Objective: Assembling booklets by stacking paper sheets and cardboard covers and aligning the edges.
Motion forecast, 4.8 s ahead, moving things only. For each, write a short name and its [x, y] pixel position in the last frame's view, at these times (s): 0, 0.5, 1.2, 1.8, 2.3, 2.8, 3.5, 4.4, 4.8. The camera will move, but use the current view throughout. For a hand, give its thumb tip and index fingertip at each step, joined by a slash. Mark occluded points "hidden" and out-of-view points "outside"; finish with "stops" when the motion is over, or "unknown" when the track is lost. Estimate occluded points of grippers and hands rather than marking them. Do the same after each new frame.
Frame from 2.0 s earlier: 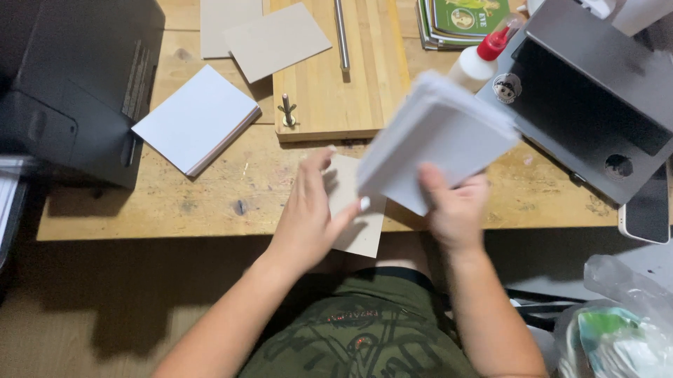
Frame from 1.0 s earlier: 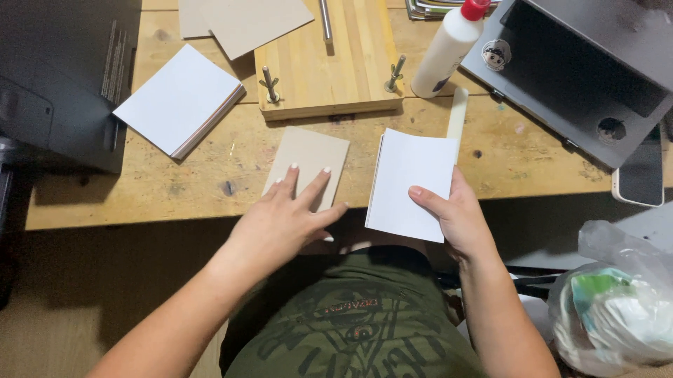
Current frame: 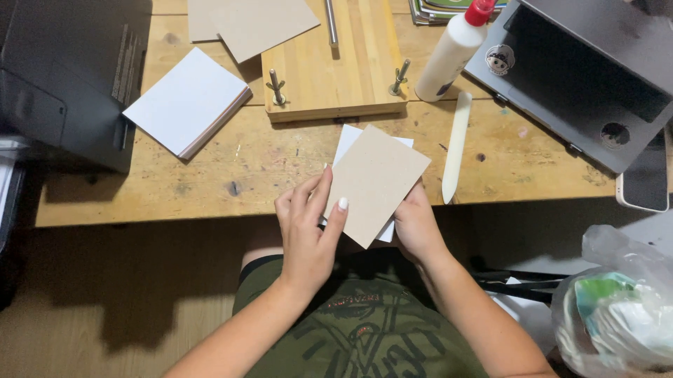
stack of white paper sheets: [370, 181] [374, 163] [346, 151] [348, 154] [346, 148] [351, 149] [374, 121] [354, 124] [337, 146]
tan cardboard cover: [373, 186] [372, 169] [348, 184] [349, 172] [347, 171] [356, 170] [387, 140] [363, 149] [346, 171]
tan cardboard cover: [265, 21] [265, 21] [265, 21] [265, 21] [265, 21] [265, 21] [263, 19] [313, 133] [331, 131]
left hand: [346, 205]/[329, 167] [327, 193]/[313, 166] [326, 182]/[296, 133] [332, 170]/[300, 144] [335, 169]/[301, 138] [330, 174]/[295, 160] [240, 29]/[198, 12] [262, 125]/[292, 89] [326, 173]/[314, 137]
right hand: [375, 190]/[394, 153] [379, 195]/[380, 165] [368, 181]/[402, 118] [364, 175]/[392, 137] [366, 176]/[387, 133] [382, 174]/[405, 144] [392, 147]/[385, 123] [378, 154]/[383, 124] [359, 170]/[351, 123]

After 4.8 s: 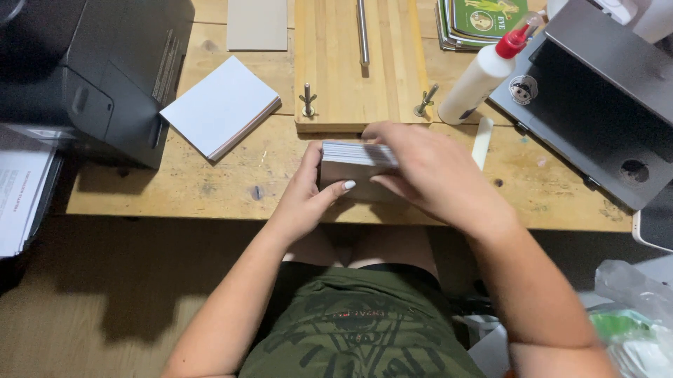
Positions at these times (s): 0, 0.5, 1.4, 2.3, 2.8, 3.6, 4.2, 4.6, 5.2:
stack of white paper sheets: [363, 159] [382, 171] [379, 165] [386, 162] [385, 165] [363, 157] [389, 147] [389, 150] [392, 162]
tan cardboard cover: [370, 183] [380, 188] [378, 185] [385, 180] [383, 185] [368, 177] [387, 170] [386, 171] [389, 183]
tan cardboard cover: [357, 143] [385, 159] [380, 150] [388, 150] [386, 149] [358, 140] [392, 128] [392, 132] hidden
left hand: [349, 183]/[341, 147] [357, 187]/[342, 137] [365, 193]/[343, 126] [366, 182]/[348, 127] [367, 189]/[324, 102] [339, 175]/[335, 145] [396, 176]/[359, 95] [391, 181]/[365, 136] [387, 187]/[363, 149]
right hand: [383, 184]/[381, 138] [394, 195]/[421, 159] [396, 191]/[435, 139] [394, 185]/[423, 139] [395, 190]/[425, 133] [393, 187]/[387, 148] [380, 180]/[409, 123] [385, 180]/[437, 98] [403, 177]/[454, 98]

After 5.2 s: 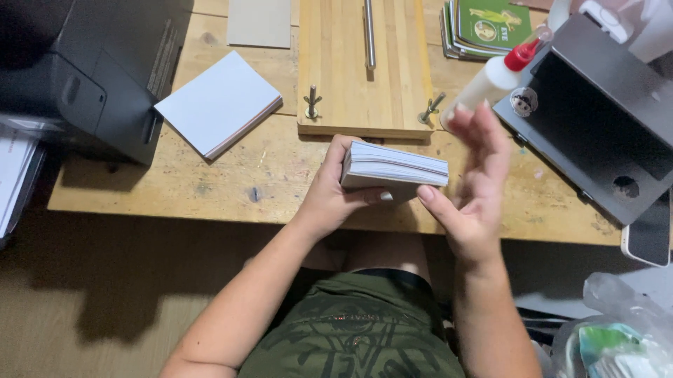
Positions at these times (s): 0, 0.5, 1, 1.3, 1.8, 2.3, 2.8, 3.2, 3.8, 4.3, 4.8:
stack of white paper sheets: [395, 168] [391, 158] [384, 152] [392, 150] stops
tan cardboard cover: [391, 189] [388, 181] [382, 174] [388, 171] [388, 176] stops
left hand: [390, 193]/[366, 153] [393, 186]/[351, 111] [371, 173]/[354, 134] [370, 165]/[345, 111] [380, 177]/[348, 114] [370, 168]/[354, 123] [368, 170]/[333, 121] [367, 169]/[343, 128] [369, 172]/[348, 130] [380, 175]/[369, 128] [377, 173]/[349, 121]
right hand: [410, 186]/[465, 107] [381, 193]/[422, 139] [390, 180]/[428, 134] [381, 186]/[408, 151] [377, 188]/[412, 146] [380, 184]/[421, 132] [380, 183]/[429, 130] [382, 183]/[448, 134] [385, 183]/[444, 140] [398, 176]/[433, 128] [401, 178]/[434, 143]

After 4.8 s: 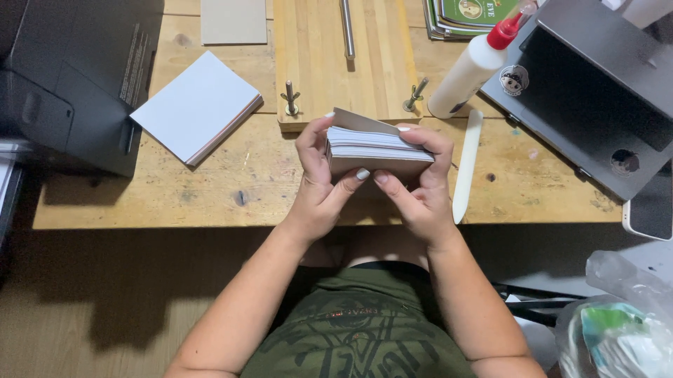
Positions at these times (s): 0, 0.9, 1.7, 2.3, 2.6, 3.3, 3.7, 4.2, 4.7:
stack of white paper sheets: [380, 148] [373, 217] [351, 211] [343, 182] [377, 221] [379, 241] [377, 238] [352, 203] [350, 194]
tan cardboard cover: [379, 171] hidden hidden [342, 214] [362, 237] [354, 248] [349, 247] [327, 221] [325, 208]
tan cardboard cover: [370, 122] [370, 187] [415, 183] [411, 171] stops
left hand: [363, 170]/[330, 118] [352, 205]/[350, 213] [343, 237]/[345, 250] [333, 216]/[309, 178] [352, 229]/[345, 197] [346, 233]/[357, 206] [343, 233]/[356, 204] [315, 221]/[336, 193] [310, 214]/[329, 187]
right hand: [388, 173]/[419, 135] [379, 207]/[391, 181] [403, 214]/[404, 212] [426, 195]/[463, 163] [423, 213]/[402, 194] [404, 216]/[388, 209] [401, 216]/[390, 213] [402, 245]/[403, 204] [404, 257]/[405, 218]

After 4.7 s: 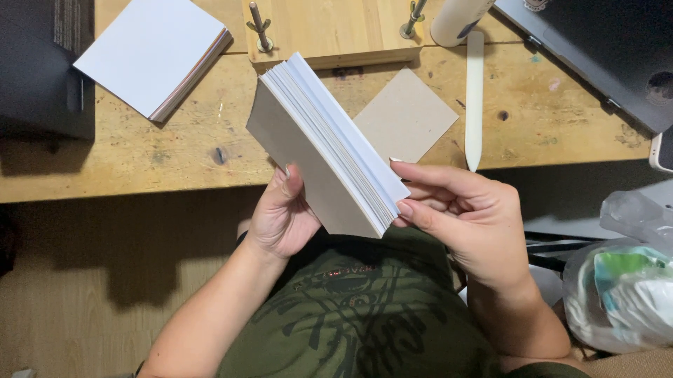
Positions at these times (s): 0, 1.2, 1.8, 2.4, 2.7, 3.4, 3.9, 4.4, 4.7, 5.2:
stack of white paper sheets: [336, 145] [256, 101] [277, 102] [229, 104] [249, 116] [246, 121] [253, 90] [276, 93] [297, 108] [309, 162]
tan cardboard cover: [310, 163] [262, 130] [281, 129] [244, 126] [253, 135] [249, 137] [260, 117] [280, 120] [316, 126] [330, 160]
left hand: [293, 171]/[315, 139] [265, 133]/[219, 85] [265, 138]/[170, 57] [231, 141]/[167, 95] [245, 150]/[225, 114] [229, 152]/[215, 122] [220, 120]/[210, 87] [241, 128]/[220, 98] [274, 141]/[254, 109] [295, 201]/[278, 119]
right hand: [400, 213]/[401, 169] [281, 138]/[296, 88] [287, 143]/[300, 98] [283, 133]/[258, 90] [287, 124]/[252, 103] [272, 123]/[246, 113] [245, 141]/[257, 104] [270, 141]/[295, 98] [293, 145]/[317, 100] [329, 173]/[314, 135]

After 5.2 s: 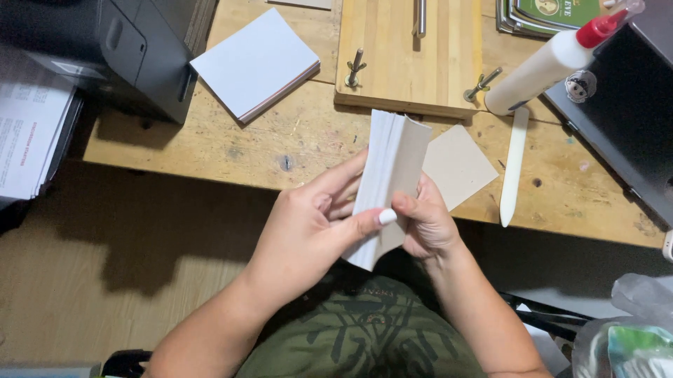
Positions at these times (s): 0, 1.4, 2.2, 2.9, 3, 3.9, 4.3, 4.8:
stack of white paper sheets: [384, 187] [391, 219] [374, 141] [463, 165] [471, 180] [483, 154] [444, 154] [444, 153]
tan cardboard cover: [403, 189] [415, 227] [373, 166] [463, 176] [472, 183] [473, 175] [438, 176] [438, 172]
tan cardboard cover: [454, 170] [454, 170] [454, 170] [468, 183] [470, 185] [494, 127] [449, 136] [448, 136]
left hand: [387, 216]/[379, 147] [376, 204]/[397, 174] [363, 170]/[330, 99] [435, 181]/[428, 133] [456, 179]/[445, 142] [448, 182]/[439, 152] [434, 180]/[425, 113] [423, 172]/[412, 102]
right hand: [394, 201]/[378, 165] [415, 238]/[388, 196] [356, 171]/[385, 134] [440, 186]/[479, 161] [456, 187]/[494, 169] [449, 187]/[528, 164] [420, 186]/[463, 149] [425, 179]/[458, 152]

